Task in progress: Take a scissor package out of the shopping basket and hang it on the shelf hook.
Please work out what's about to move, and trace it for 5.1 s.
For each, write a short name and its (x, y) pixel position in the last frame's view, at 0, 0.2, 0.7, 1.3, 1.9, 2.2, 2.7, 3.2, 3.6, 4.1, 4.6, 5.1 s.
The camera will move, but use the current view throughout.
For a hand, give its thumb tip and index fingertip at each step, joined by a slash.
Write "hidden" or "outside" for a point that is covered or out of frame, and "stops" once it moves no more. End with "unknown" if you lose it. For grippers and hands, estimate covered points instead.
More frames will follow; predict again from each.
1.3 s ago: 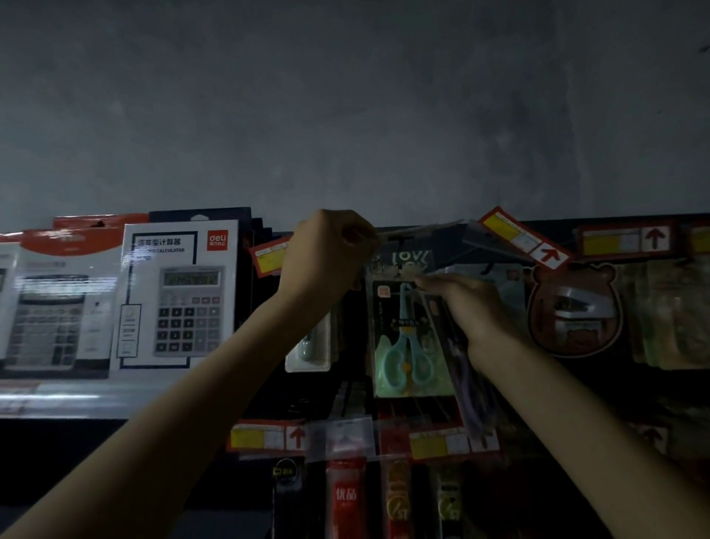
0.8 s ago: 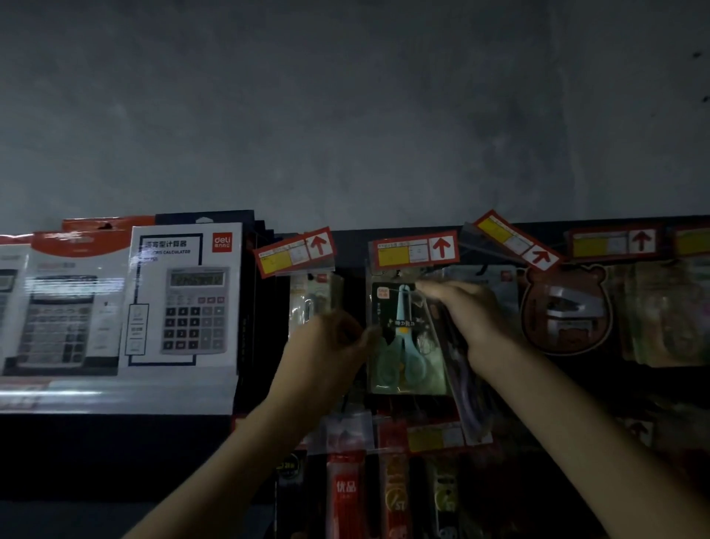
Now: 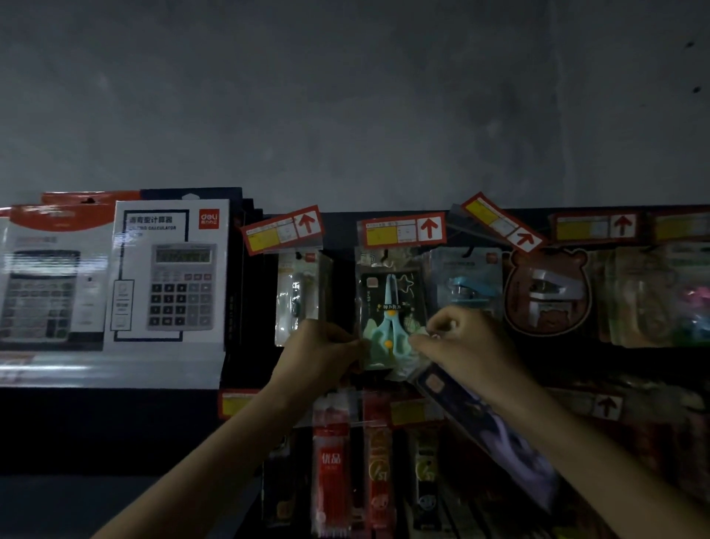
teal scissors package: (390, 315) (388, 313) (385, 308) (384, 310) (386, 304) (384, 304) (389, 303) (383, 298) (383, 298) (383, 298) (383, 298) hidden
purple scissors package: (483, 428) (467, 418) (448, 417) (458, 426) (530, 457) (539, 458) (517, 443) (459, 403) (417, 366) (409, 344) (412, 327) (400, 303)
red and yellow price tag holder: (403, 231) (403, 231) (403, 231) (403, 231) (403, 231) (403, 231) (403, 231) (403, 231) (403, 231) (403, 231) (402, 214) (402, 203)
left hand: (368, 340)/(361, 359) (369, 337)/(362, 351) (358, 336)/(353, 341) (380, 349)/(375, 337) (439, 369)/(423, 335) (446, 375)/(419, 339) (440, 374)/(423, 341) (382, 319)/(403, 336) (391, 328)/(389, 332) (363, 277)/(368, 278) (356, 214)/(368, 218) (351, 229)/(362, 209)
right hand: (406, 335)/(426, 339) (402, 333)/(423, 339) (400, 329)/(418, 333) (402, 329)/(421, 329) (462, 344)/(482, 352) (470, 347)/(489, 357) (472, 337)/(484, 358) (469, 303)/(463, 326) (433, 274)/(430, 298) (422, 299)/(422, 299) (422, 277)/(419, 272) (408, 264)/(402, 265)

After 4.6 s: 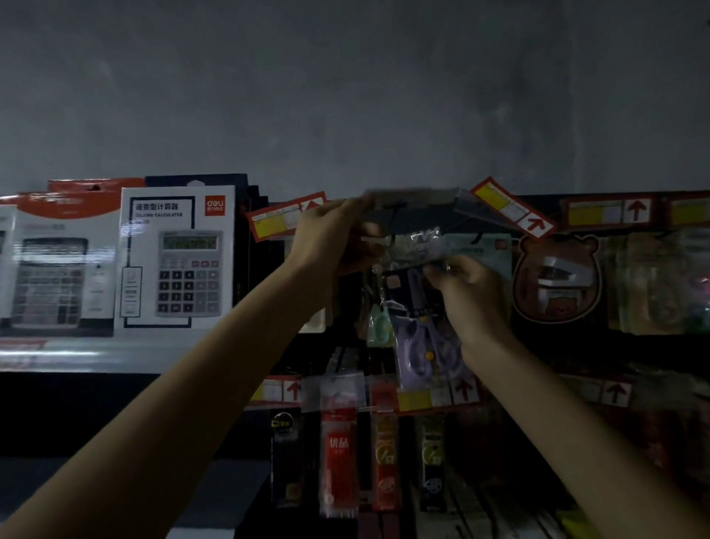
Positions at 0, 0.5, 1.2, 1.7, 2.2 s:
purple scissors package: (419, 313) (407, 290) (397, 299) stops
red and yellow price tag holder: (410, 199) (410, 189) (410, 216) stops
left hand: (364, 199)/(376, 204) (358, 215)/(370, 194) (378, 318)/(363, 306) (382, 335)/(363, 304) (378, 325)/(359, 304)
right hand: (430, 264)/(427, 258) (415, 251)/(410, 252) (410, 274)/(412, 279) (406, 321)/(419, 315) (403, 329)/(403, 312)

